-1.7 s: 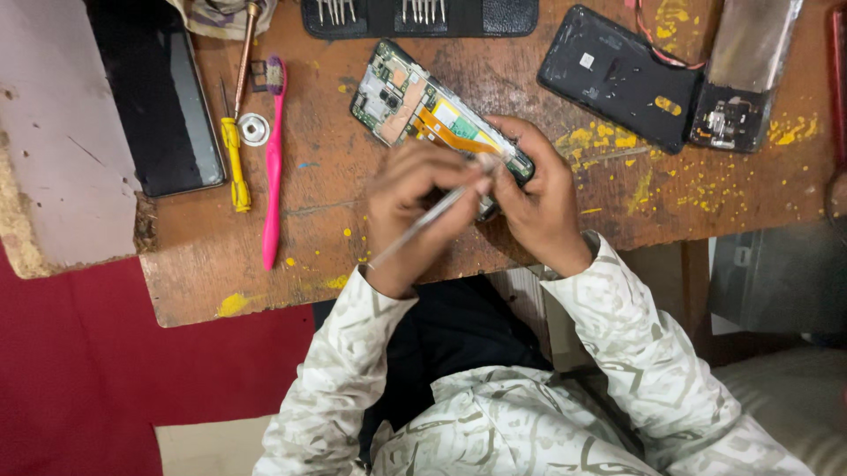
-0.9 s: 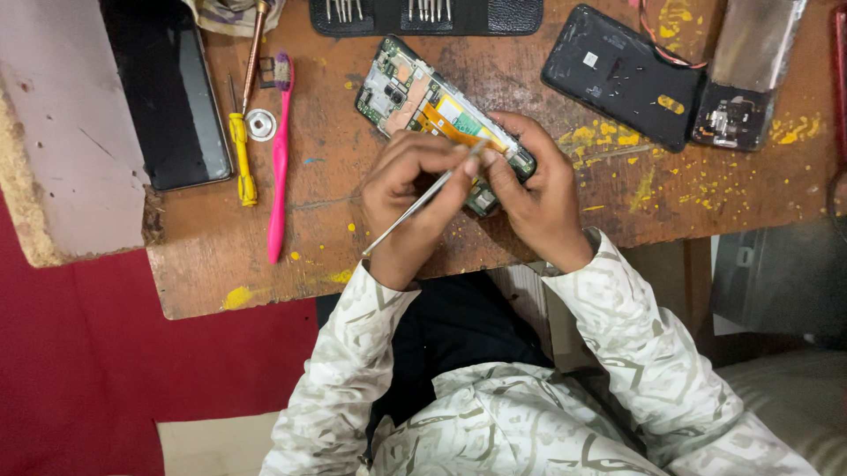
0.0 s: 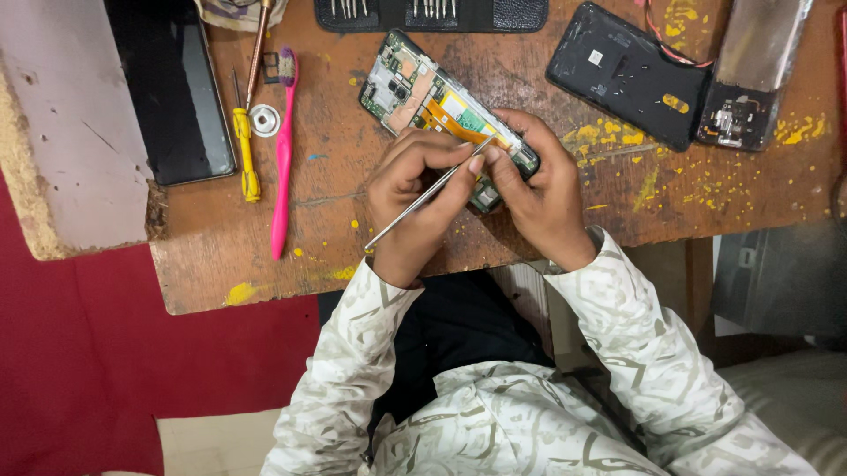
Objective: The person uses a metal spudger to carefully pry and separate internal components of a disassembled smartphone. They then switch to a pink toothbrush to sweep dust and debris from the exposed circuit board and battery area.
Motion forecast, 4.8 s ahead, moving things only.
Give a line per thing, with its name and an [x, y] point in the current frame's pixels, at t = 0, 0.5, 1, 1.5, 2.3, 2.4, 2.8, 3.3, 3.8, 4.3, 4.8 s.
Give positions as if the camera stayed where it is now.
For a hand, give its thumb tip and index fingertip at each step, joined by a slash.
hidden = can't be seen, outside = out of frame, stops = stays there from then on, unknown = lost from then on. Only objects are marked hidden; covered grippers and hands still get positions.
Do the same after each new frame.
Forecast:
metal tweezers (spudger): [429, 193] [433, 199] [429, 201] [426, 197] [435, 197] [425, 195] [437, 202] [442, 200] [439, 202] [438, 199] [436, 215]
left hand: [475, 164]/[465, 154] [477, 165]/[469, 158] [478, 172]/[466, 169] [478, 170]/[466, 168] [484, 174]/[474, 168] [473, 163]/[462, 162] [487, 180]/[480, 172] [487, 173]/[476, 170] [486, 176]/[476, 170] [488, 173]/[475, 167] [471, 168]/[463, 166]

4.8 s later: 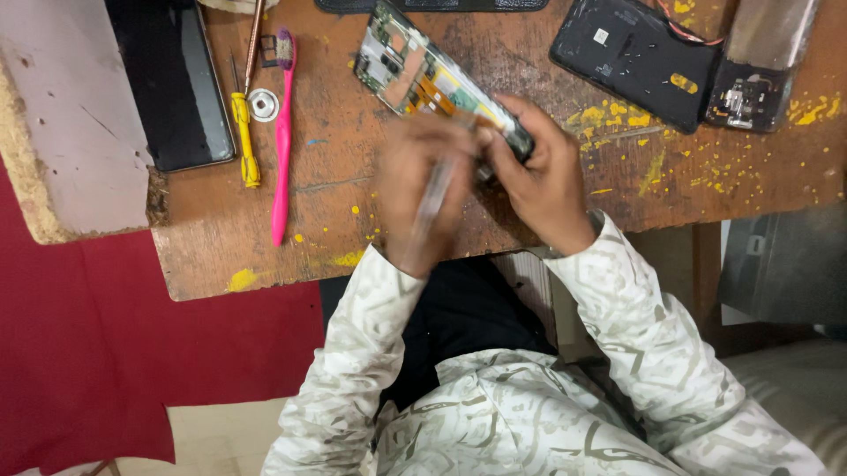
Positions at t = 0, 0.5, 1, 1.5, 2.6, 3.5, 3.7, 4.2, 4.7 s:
metal tweezers (spudger): [431, 201] [431, 186] [436, 174] [434, 177] stops

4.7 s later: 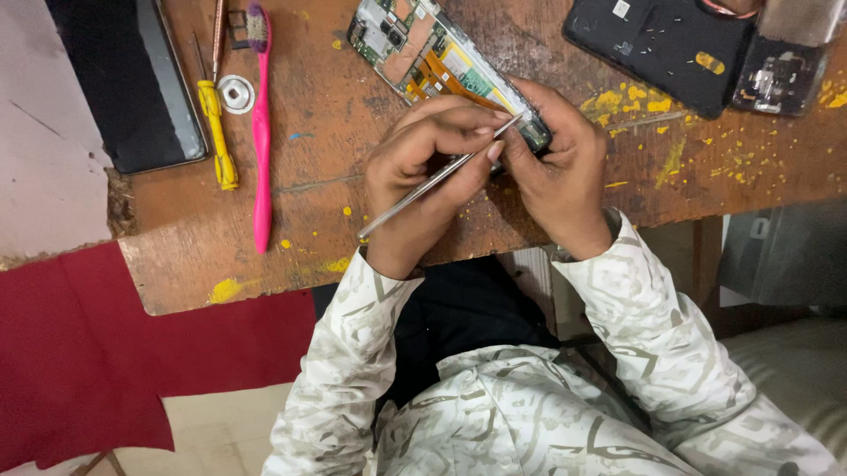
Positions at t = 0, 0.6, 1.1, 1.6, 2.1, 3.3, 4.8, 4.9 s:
metal tweezers (spudger): [439, 176] [441, 175] [436, 172] [426, 171] [419, 167] [419, 166] [429, 170] [430, 171]
left hand: [495, 154]/[486, 143] [496, 156]/[487, 145] [490, 149]/[479, 142] [480, 146]/[467, 150] [473, 140]/[463, 136] [474, 140]/[464, 142] [480, 151]/[466, 152] [484, 151]/[470, 152]

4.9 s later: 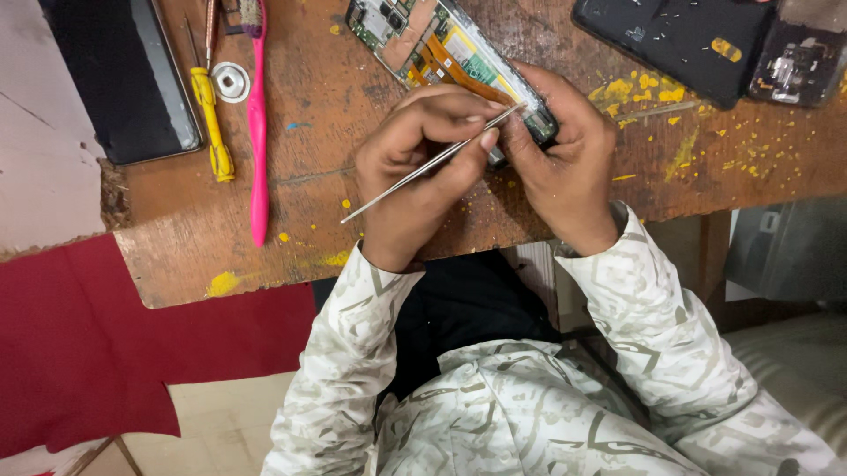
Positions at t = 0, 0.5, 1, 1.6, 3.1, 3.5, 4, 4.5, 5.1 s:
metal tweezers (spudger): [433, 164] [421, 159] [427, 160] [435, 166] [437, 167] [436, 165] [439, 162] [466, 218] [477, 221]
left hand: [488, 143]/[474, 144] [484, 133]/[471, 132] [491, 134]/[476, 135] [494, 141]/[478, 139] [494, 143]/[482, 136] [493, 140]/[479, 134] [499, 139]/[484, 133] [514, 157]/[506, 147] [522, 163]/[514, 146]

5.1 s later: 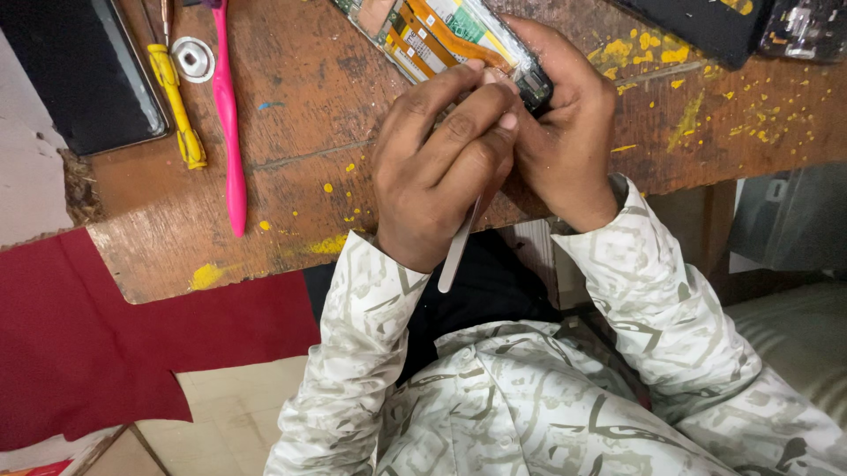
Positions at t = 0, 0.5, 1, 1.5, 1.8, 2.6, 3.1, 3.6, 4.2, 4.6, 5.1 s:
disassembled smartphone: [439, 22] [439, 22] [442, 20] [445, 24] [432, 29] [421, 32] [420, 44] [439, 45] [436, 45] [434, 46] [426, 42]
metal tweezers (spudger): [470, 205] [478, 207] [483, 201] [396, 133] [402, 134] [421, 143] [417, 136] [313, 81] [358, 38] [391, 56] [430, 119]
left hand: [517, 139]/[508, 121] [522, 133]/[505, 129] [521, 124]/[508, 131] [457, 94]/[428, 91] [458, 92]/[435, 90] [478, 108]/[450, 97] [470, 103]/[437, 78] [400, 25]/outside [428, 50]/outside [428, 58]/[421, 13] [487, 127]/[466, 69]
right hand: [490, 83]/[507, 30] [493, 79]/[504, 31] [492, 75]/[505, 28] [509, 67]/[499, 30] [531, 67]/[507, 36] [517, 81]/[500, 44] [520, 84]/[509, 62] [526, 90]/[529, 59] [520, 93]/[523, 72] [511, 100]/[513, 70] [506, 118]/[515, 55]

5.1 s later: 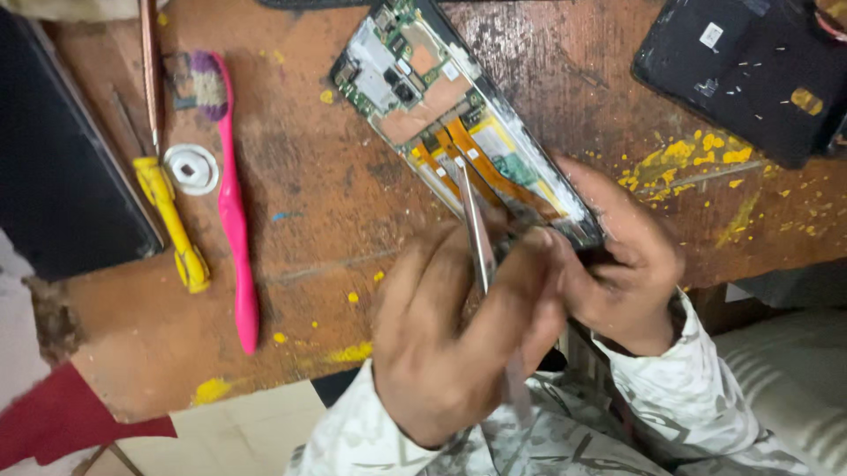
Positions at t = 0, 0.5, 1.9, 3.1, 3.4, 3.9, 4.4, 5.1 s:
disassembled smartphone: [463, 130] [482, 164] [482, 188] [476, 245] [477, 251] [481, 255] [470, 248] [463, 239]
metal tweezers (spudger): [487, 275] [516, 307] [463, 353] [444, 368] [430, 374] [445, 364] [427, 360] [404, 355]
left hand: [552, 286]/[539, 234] [555, 279]/[530, 245] [485, 342]/[480, 296] [466, 398]/[454, 357] [456, 392]/[441, 354] [462, 401]/[443, 359] [445, 379]/[423, 345] [429, 363]/[422, 321]
right hand: [552, 226]/[568, 158] [557, 230]/[570, 179] [540, 235]/[509, 216] [507, 303]/[499, 284] [507, 312]/[497, 290] [488, 319]/[487, 311] [483, 310]/[480, 303] [482, 310]/[468, 291]

